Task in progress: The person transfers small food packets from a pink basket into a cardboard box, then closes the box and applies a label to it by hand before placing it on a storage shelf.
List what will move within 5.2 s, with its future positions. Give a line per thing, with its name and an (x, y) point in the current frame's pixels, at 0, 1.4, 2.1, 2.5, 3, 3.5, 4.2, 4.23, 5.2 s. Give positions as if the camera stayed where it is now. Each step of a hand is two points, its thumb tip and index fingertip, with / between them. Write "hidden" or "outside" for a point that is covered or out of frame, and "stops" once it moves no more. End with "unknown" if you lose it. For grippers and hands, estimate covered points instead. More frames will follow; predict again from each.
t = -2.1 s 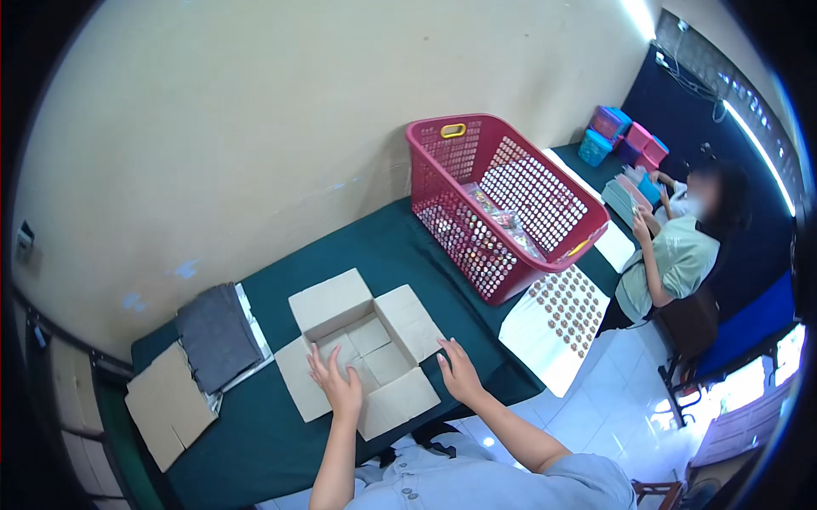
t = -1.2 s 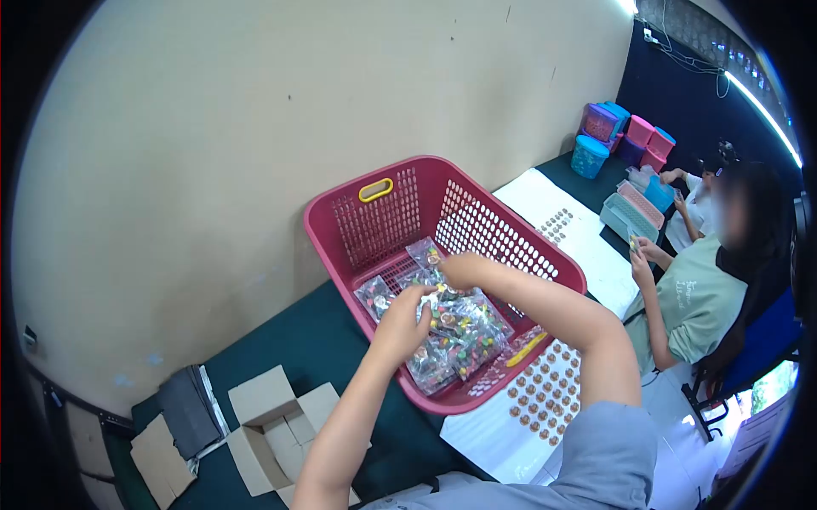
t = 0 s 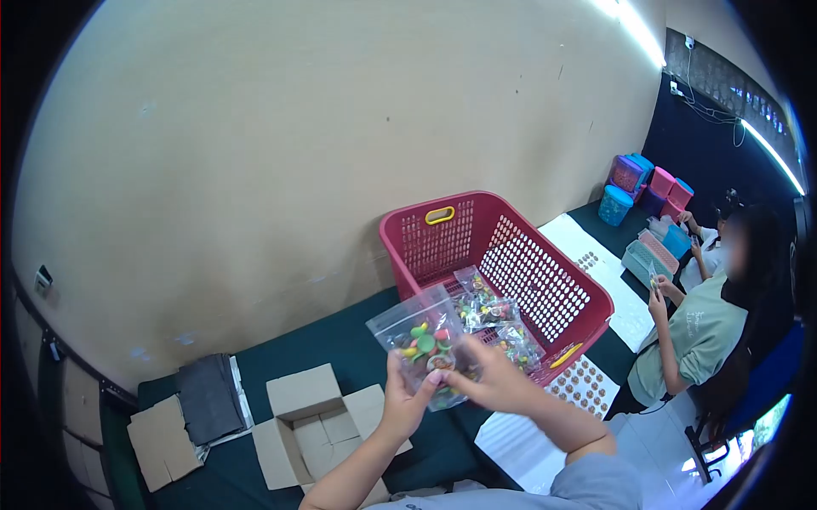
clear packet of colorful candies: (425, 347) (248, 467) (257, 480) (259, 482) (265, 479) (264, 480) (277, 494) (278, 497) (244, 473)
open cardboard box: (324, 437) (319, 451) (312, 451) stops
left hand: (434, 372)/(417, 343) (268, 468)/(268, 460) (272, 478)/(277, 472) (268, 476)/(277, 470) (299, 487)/(284, 467) (276, 474)/(280, 467) (300, 485)/(289, 468) (296, 482)/(289, 469) (284, 481)/(267, 451)
right hand: (444, 376)/(453, 356) (345, 495)/(334, 489) (286, 477)/(283, 470) (285, 475)/(281, 470) (285, 473)/(283, 466) (286, 474)/(284, 471) (300, 462)/(299, 463) (298, 465)/(298, 467) (274, 468)/(268, 452)

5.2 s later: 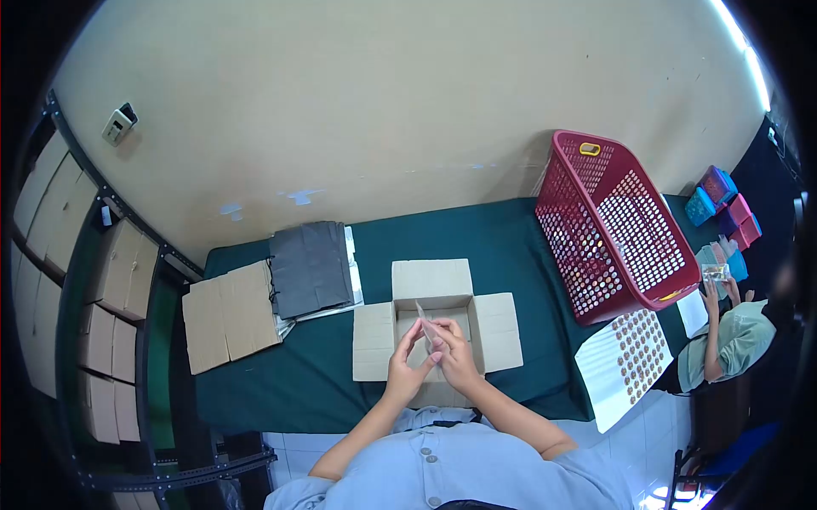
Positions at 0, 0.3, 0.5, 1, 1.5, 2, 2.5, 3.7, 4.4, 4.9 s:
clear packet of colorful candies: hidden hidden hidden hidden hidden hidden hidden (639, 274) (596, 300) (644, 209)
left hand: (440, 356)/(419, 322) (436, 354)/(423, 332) (414, 345)/(422, 341) (408, 350)/(410, 326) (414, 345)/(419, 337) (434, 366)/(420, 333) (401, 365)/(398, 352) (598, 264)/(601, 255) (641, 229)/(639, 217) (626, 205)/(624, 206)
right hand: (433, 340)/(426, 322) (428, 332)/(434, 317) (431, 339)/(431, 337) (462, 318)/(445, 318) (434, 343)/(424, 341) (449, 327)/(439, 330) (422, 351)/(429, 337) (662, 231)/(662, 220) (610, 306)/(598, 300) (666, 226)/(666, 221)

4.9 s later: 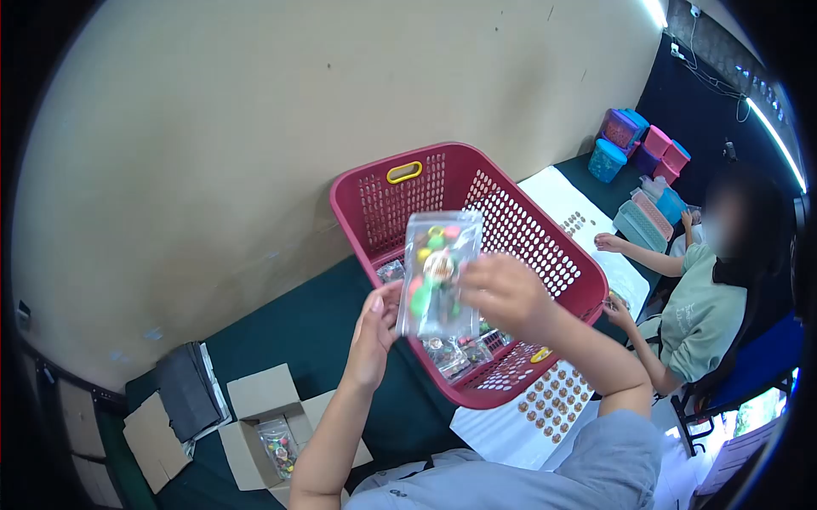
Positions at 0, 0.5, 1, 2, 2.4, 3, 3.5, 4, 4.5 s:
clear packet of colorful candies: (439, 274) (309, 420) (268, 464) (243, 474) (268, 485) (276, 496) (243, 464) (252, 472) (249, 461)
left hand: (379, 298)/(400, 283) (300, 449)/(289, 415) (245, 481)/(245, 460) (222, 485)/(225, 474) (262, 503)/(243, 477) (230, 482)/(238, 475) (241, 487)/(228, 458) (222, 478)/(237, 471) (264, 483)/(239, 458)
right hand: (473, 301)/(468, 296) (321, 460)/(322, 409) (257, 479)/(254, 467) (227, 488)/(225, 470) (236, 470)/(236, 462) (250, 475)/(250, 476) (234, 481)/(226, 457) (244, 466)/(244, 466) (240, 467)/(234, 453)

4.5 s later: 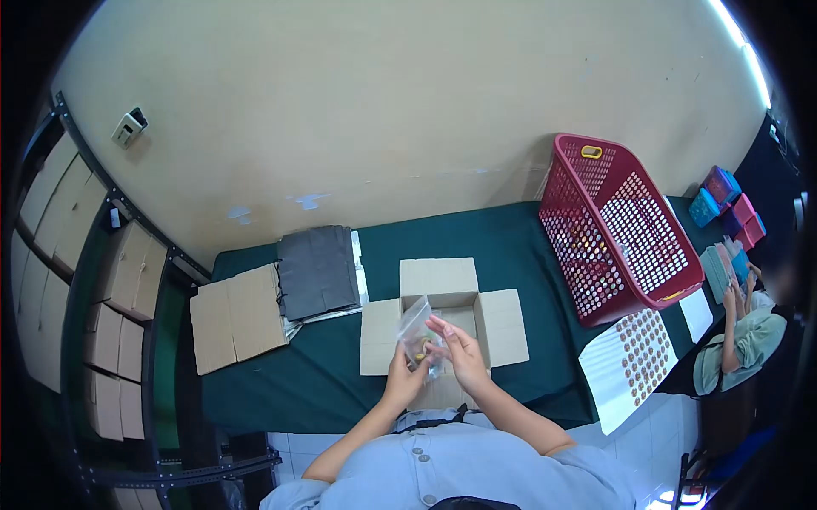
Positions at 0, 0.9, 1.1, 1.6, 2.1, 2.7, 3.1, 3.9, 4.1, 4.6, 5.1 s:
clear packet of colorful candies: (419, 339) (429, 344) (437, 334) (439, 343) stops
clear packet of colorful candies: hidden hidden hidden hidden hidden (610, 284) (610, 284) (616, 261) (644, 214) (631, 282) (404, 345)
left hand: (436, 363)/(415, 332) (423, 354)/(412, 335) (419, 356)/(406, 332) (429, 374)/(430, 363) (444, 371)/(444, 358) (618, 283)/(624, 268) (646, 236)/(647, 227) (644, 224)/(645, 216) (639, 219)/(641, 210) (619, 304)/(610, 287) (398, 357)/(401, 358)
right hand: (449, 328)/(432, 317) (446, 344)/(440, 347) (452, 332)/(447, 335) (447, 347)/(463, 327) (456, 350)/(465, 321) (650, 279)/(659, 251) (643, 239)/(640, 224) (620, 273)/(610, 267) (645, 224)/(640, 203) (645, 290)/(643, 272) (467, 358)/(490, 323)

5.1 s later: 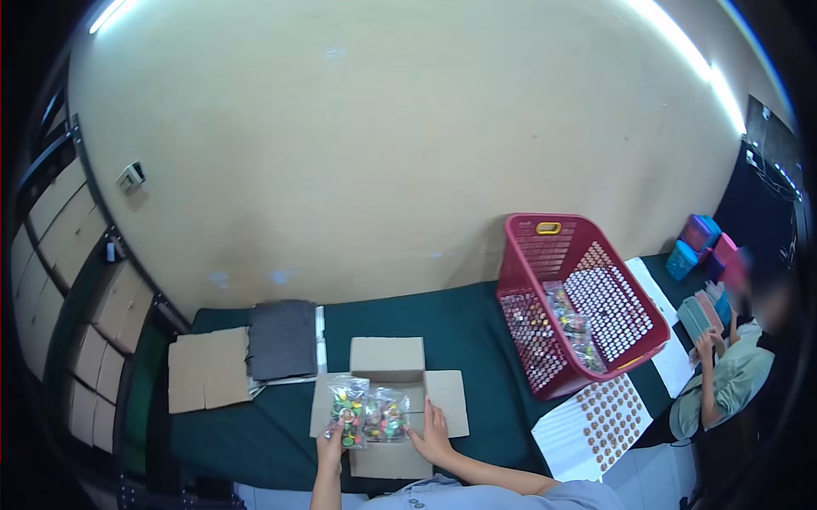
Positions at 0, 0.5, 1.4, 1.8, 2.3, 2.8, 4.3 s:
clear packet of colorful candies: (346, 412) (382, 424) (419, 415) (400, 411) (400, 408) (402, 413) (403, 418)
open cardboard box: (388, 407) (392, 411) (405, 402) stops
left hand: (340, 422)/(345, 423) (366, 443)/(368, 437) (413, 438)/(412, 420) (397, 420)/(394, 417) stops
right hand: (406, 429)/(429, 398) (434, 433)/(440, 405) (426, 422)/(429, 408) (403, 413)/(398, 416) (407, 411)/(399, 409) (411, 417)/(404, 413) (414, 415)/(405, 414)

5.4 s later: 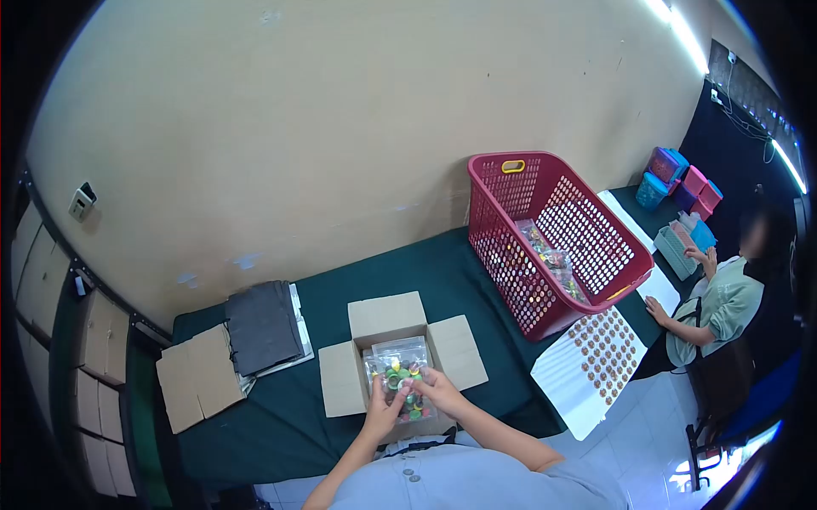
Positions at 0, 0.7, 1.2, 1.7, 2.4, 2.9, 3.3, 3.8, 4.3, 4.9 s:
clear packet of colorful candies: (405, 380) (408, 400) (398, 387) (407, 400) (418, 392) (420, 380) (404, 383) (413, 373) (422, 368) (450, 332)
left hand: (402, 388)/(393, 375) (396, 389)/(397, 390) (396, 387)/(390, 363) (386, 380)/(401, 376) (402, 378)/(408, 376) (420, 394)/(411, 373) (409, 394)/(402, 375) (418, 399)/(401, 376) (428, 385)/(415, 380) (483, 300)/(473, 270)
right hand: (409, 379)/(402, 377) (414, 382)/(405, 388) (411, 378)/(400, 364) (415, 371)/(408, 371) (418, 367)/(426, 349) (441, 349)/(418, 352) (414, 379)/(407, 373) (418, 363)/(415, 358) (473, 363)/(469, 350) (564, 233)/(557, 232)

